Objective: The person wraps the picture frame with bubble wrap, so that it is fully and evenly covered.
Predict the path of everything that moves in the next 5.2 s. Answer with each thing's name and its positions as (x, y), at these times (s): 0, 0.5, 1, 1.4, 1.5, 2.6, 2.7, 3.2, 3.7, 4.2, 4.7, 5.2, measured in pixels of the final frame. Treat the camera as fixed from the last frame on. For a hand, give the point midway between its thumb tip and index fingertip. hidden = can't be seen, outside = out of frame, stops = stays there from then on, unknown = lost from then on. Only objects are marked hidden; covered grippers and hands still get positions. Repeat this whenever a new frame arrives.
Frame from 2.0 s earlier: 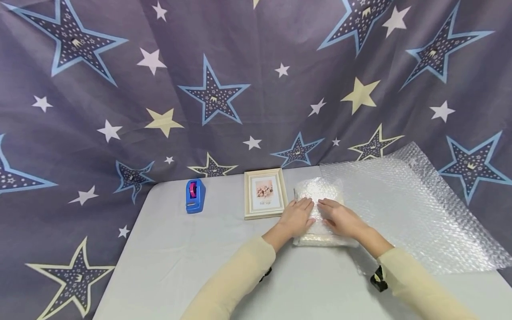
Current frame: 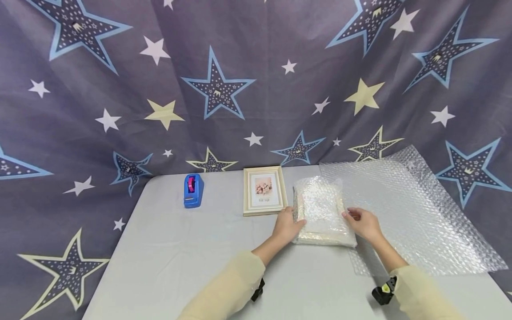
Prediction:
bubble-wrapped package: (322, 212) (322, 210) (301, 206) (266, 208) (256, 213) (216, 238) (216, 238) (217, 238) (217, 234) stops
left hand: (294, 214) (296, 213) (274, 208) (241, 215) (228, 220) (188, 247) (188, 248) (185, 244) (207, 217) (261, 191) (311, 188) (349, 213)
right hand: (340, 211) (339, 210) (318, 205) (287, 207) (274, 211) (238, 237) (238, 237) (242, 235) (273, 222) (331, 208) (381, 208) (408, 221)

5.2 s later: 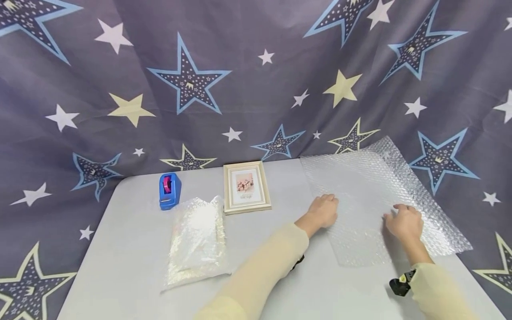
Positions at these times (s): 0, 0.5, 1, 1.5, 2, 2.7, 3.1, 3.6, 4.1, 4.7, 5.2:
bubble wrap sheet: (378, 203) (370, 204) (346, 200) stops
left hand: (330, 206) (320, 210) (304, 214) (299, 211) (297, 207) (284, 201) (254, 190) (226, 182) (223, 185) (223, 190) (221, 181)
right hand: (385, 210) (383, 212) (360, 204) (351, 205) (346, 210) (348, 211) (348, 211) (313, 190) (268, 189) (262, 191) (260, 186)

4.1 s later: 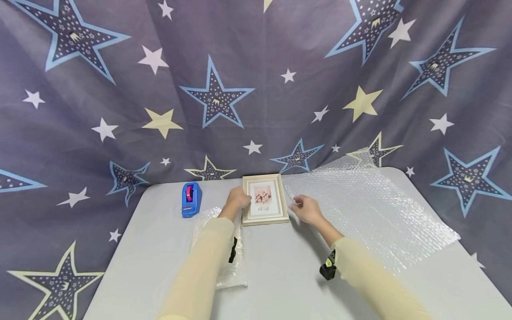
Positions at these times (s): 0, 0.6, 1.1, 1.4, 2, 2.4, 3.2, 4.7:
cream picture frame: (265, 199) (265, 199) (264, 191) (264, 184) (303, 185) (336, 196) (340, 211) (317, 208)
bubble wrap sheet: (365, 213) (365, 213) (365, 213) (365, 213) (365, 213) (365, 213) (365, 213) (320, 217)
left hand: (242, 195) (242, 200) (240, 192) (238, 188) (273, 183) (305, 195) (312, 213) (289, 209)
right hand: (286, 201) (279, 204) (278, 198) (282, 194) (321, 197) (352, 206) (356, 218) (336, 214)

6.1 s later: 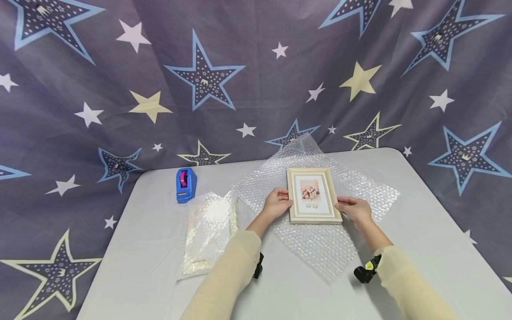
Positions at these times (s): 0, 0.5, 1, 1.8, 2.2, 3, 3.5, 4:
left hand: (285, 197) (284, 196) (283, 195) (284, 195) (283, 195) (283, 196) (284, 219) (286, 241)
right hand: (331, 202) (330, 201) (330, 201) (330, 202) (330, 201) (330, 200) (336, 215) (338, 239)

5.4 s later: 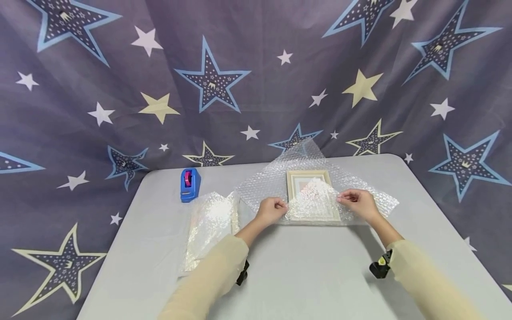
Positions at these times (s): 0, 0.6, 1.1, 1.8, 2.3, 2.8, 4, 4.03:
left hand: (281, 209) (288, 202) (304, 212) (303, 210) (285, 171) (271, 162) (296, 171) (296, 171)
right hand: (333, 199) (331, 199) (330, 198) (317, 207) stops

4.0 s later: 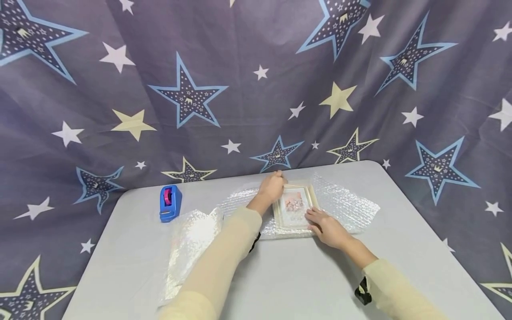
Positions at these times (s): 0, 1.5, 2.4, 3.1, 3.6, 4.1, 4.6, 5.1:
left hand: (280, 183) (288, 208) (294, 214) (294, 214) (247, 195) (223, 202) (231, 191) (239, 179)

